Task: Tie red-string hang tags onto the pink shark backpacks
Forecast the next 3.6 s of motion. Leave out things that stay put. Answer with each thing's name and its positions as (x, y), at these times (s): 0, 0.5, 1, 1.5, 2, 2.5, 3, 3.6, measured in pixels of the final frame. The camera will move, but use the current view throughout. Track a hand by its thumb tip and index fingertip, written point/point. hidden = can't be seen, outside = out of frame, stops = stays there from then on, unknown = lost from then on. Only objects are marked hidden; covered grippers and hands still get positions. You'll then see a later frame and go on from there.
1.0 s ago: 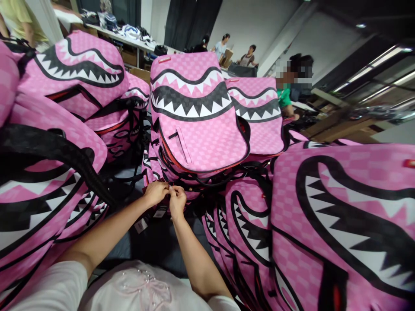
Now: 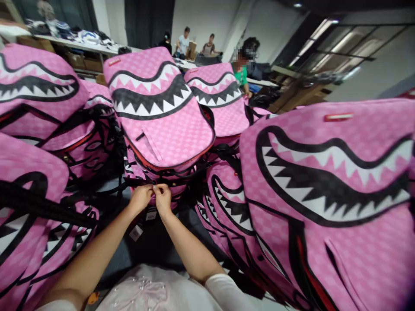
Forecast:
hang tag with red string: (151, 214) (152, 214) (152, 214) (150, 215) (149, 216) (154, 221) (150, 227) (139, 246)
left hand: (152, 190)/(155, 191) (152, 189)/(154, 188) (152, 188)/(154, 188) (153, 188)/(154, 188) (154, 189)/(156, 189) (157, 186)/(156, 183) (158, 203)/(154, 193) unknown
right hand: (157, 187)/(156, 189) (156, 186)/(156, 189) (156, 185)/(157, 188) (155, 183)/(156, 187) (153, 184)/(157, 188) (155, 187)/(157, 185) (155, 186)/(159, 186) outside

